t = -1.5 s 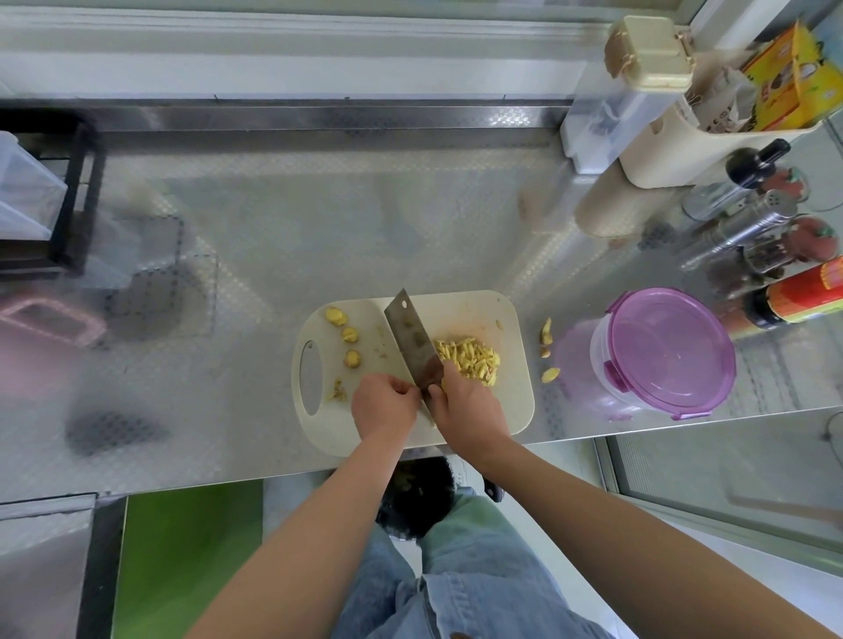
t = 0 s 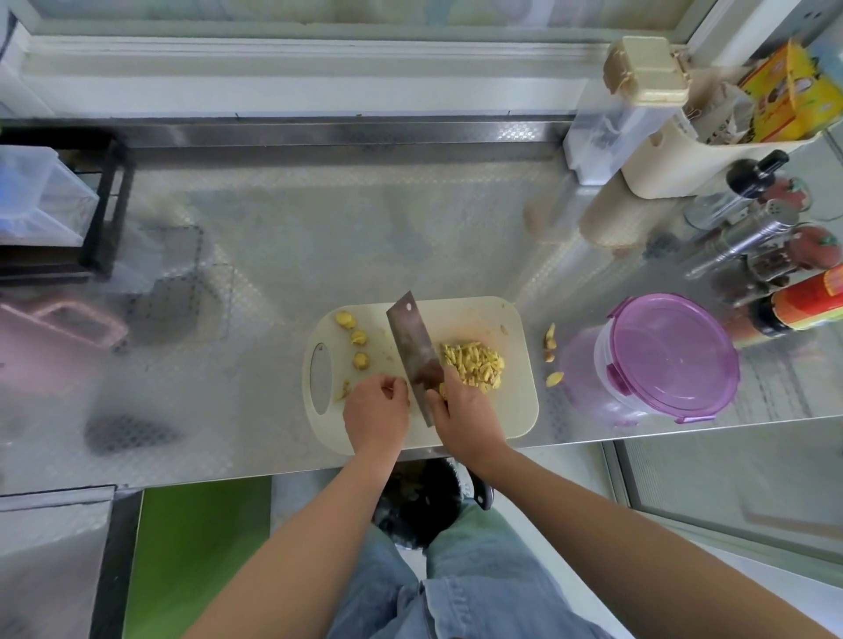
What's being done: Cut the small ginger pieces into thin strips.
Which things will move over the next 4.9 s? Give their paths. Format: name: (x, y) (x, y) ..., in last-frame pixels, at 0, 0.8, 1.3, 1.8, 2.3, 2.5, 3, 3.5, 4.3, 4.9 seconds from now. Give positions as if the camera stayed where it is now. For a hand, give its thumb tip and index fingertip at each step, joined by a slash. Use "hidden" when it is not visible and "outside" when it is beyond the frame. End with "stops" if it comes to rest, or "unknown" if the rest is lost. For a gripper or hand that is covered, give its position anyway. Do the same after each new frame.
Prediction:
cleaver with black handle: (423, 364) (439, 347) (425, 329) (423, 334) (429, 334) (436, 337) (444, 367) (434, 369) (421, 362) (429, 369)
small ginger piece: (358, 337) (359, 336) (359, 335) (358, 338) (390, 327) (425, 351) (423, 391) stops
left hand: (396, 379)/(407, 398) (362, 337)/(367, 344) (355, 334)/(354, 328) (357, 336)/(357, 328) (394, 332)/(389, 326) (433, 353)/(423, 353) (427, 386)/(421, 393) (425, 388)/(417, 399) (421, 394)/(419, 401) (423, 396)/(418, 402)
right hand: (431, 387)/(438, 381) (450, 364)/(450, 351) (437, 346)/(446, 352) (435, 351)/(442, 355) (440, 352)/(449, 358) (446, 360)/(449, 354) (460, 389)/(472, 394) (451, 391)/(462, 395) (438, 387)/(444, 386) (442, 391)/(450, 389)

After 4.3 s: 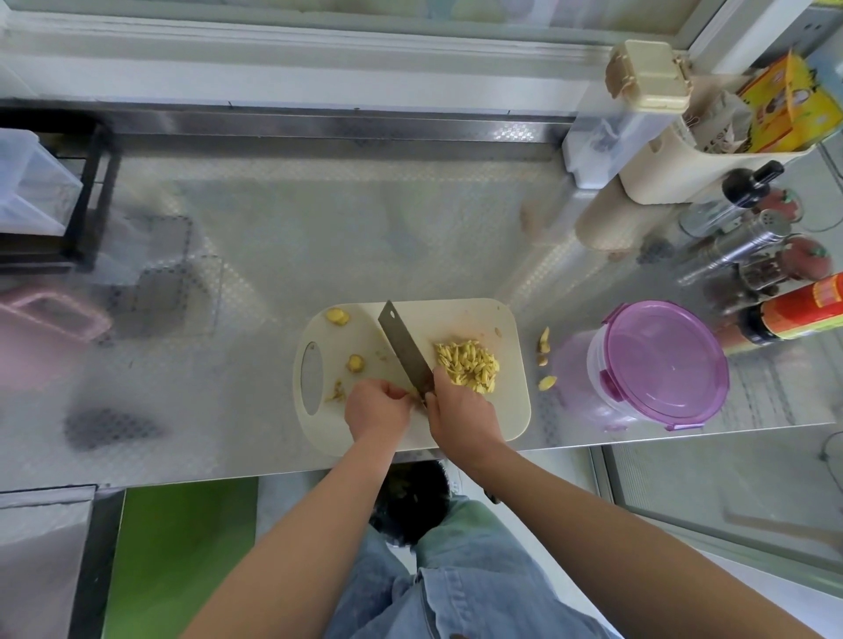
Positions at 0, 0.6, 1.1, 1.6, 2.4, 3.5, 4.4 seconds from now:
right hand: (432, 390)/(437, 388) (435, 394)/(443, 392) (429, 395)/(436, 397) (436, 392)/(441, 385) (429, 394)/(438, 398) (429, 394)/(437, 391) (435, 376)/(441, 370)

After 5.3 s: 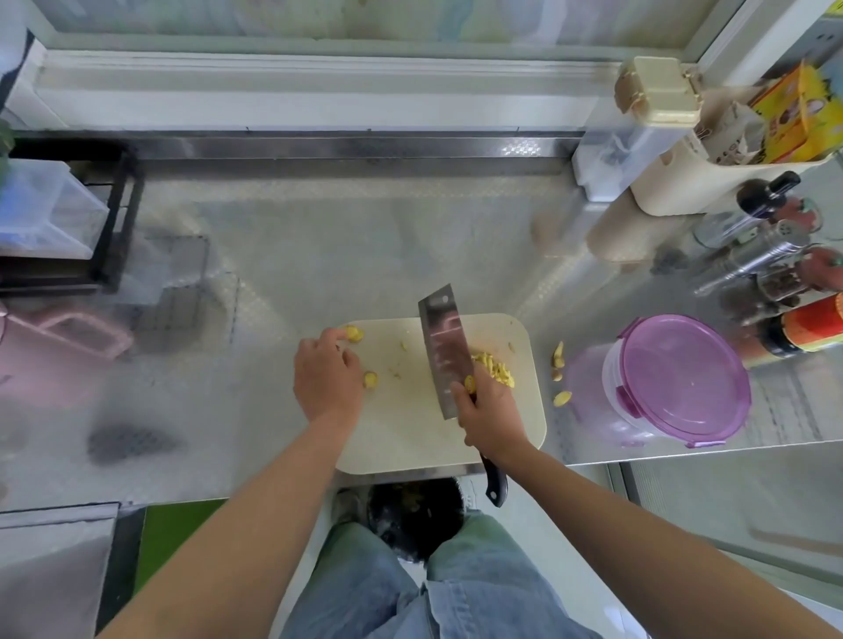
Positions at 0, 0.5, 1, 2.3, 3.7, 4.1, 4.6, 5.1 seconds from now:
cleaver with black handle: (450, 361) (448, 353) (453, 354) (445, 353) (440, 397) (441, 399) (455, 388) (449, 397)
small ginger piece: (352, 333) (356, 336) (378, 343) (375, 336) (426, 421) (431, 422) (437, 418) (436, 418)
left hand: (342, 348)/(342, 335) (352, 333)/(356, 332) (382, 346)/(377, 345) (374, 334)/(369, 334) (418, 416)/(417, 416) (425, 417)/(424, 421) (436, 413)/(431, 423) (437, 413)/(434, 421)
right hand: (457, 380)/(461, 382) (453, 371)/(457, 368) (460, 372)/(464, 367) (455, 375)/(457, 378) (458, 429)/(462, 428) (460, 430)/(464, 429) (472, 416)/(479, 417) (466, 425)/(473, 430)

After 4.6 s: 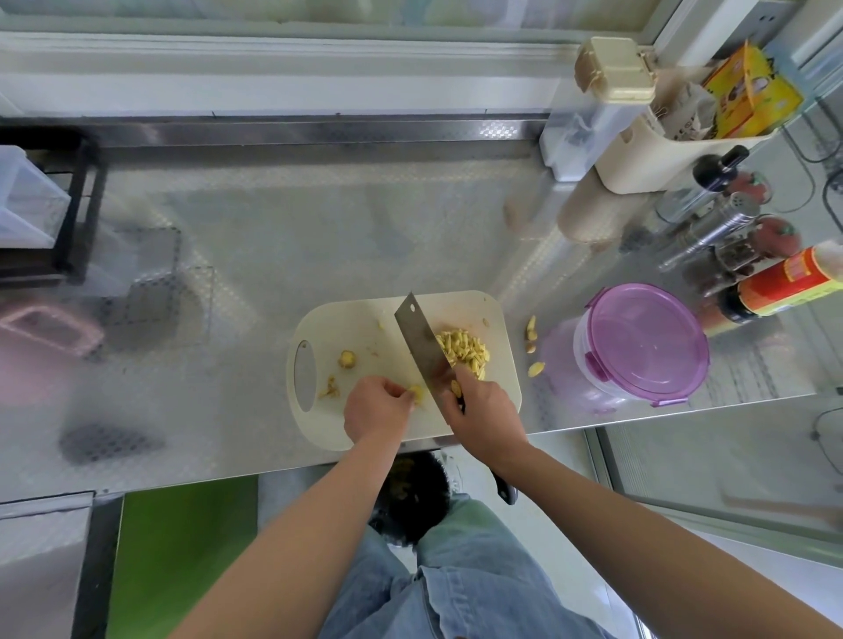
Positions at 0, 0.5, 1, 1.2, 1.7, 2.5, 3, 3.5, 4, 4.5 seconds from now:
cleaver with black handle: (431, 361) (425, 370) (421, 357) (419, 363) (414, 362) (413, 362) (404, 352) (414, 362) stops
right hand: (448, 388)/(455, 388) (443, 396)/(450, 401) (439, 384)/(443, 385) (439, 391)/(443, 392) (433, 394)/(436, 395) (431, 385)/(436, 381) (422, 377)/(427, 377) (430, 387)/(435, 382) (424, 387)/(432, 391) (427, 385)/(432, 380)

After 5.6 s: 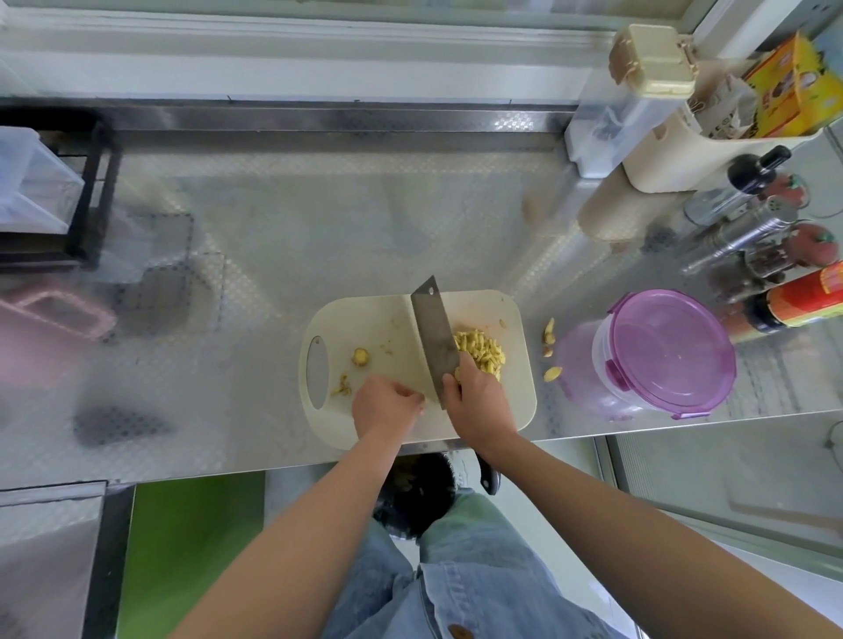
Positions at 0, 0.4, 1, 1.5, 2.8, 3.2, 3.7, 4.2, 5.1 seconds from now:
cleaver with black handle: (440, 347) (437, 356) (429, 349) (430, 351) (434, 366) (421, 367) (421, 365) (410, 365) (399, 352)
small ginger piece: (361, 357) (361, 357) (364, 356) (371, 361) (415, 394) stops
left hand: (419, 398)/(423, 412) (364, 357)/(369, 371) (359, 349)/(353, 355) (370, 361)/(365, 355) (412, 387)/(409, 391) (412, 384)/(406, 390) (414, 387)/(407, 393) (413, 389)/(409, 395) (415, 386)/(409, 401)
right hand: (450, 371)/(456, 373) (450, 382)/(454, 378) (443, 374)/(448, 378) (444, 376)/(452, 385) (450, 391)/(457, 391) (438, 393)/(447, 395) (436, 387)/(446, 391) (430, 391)/(437, 392) (422, 380)/(428, 380)

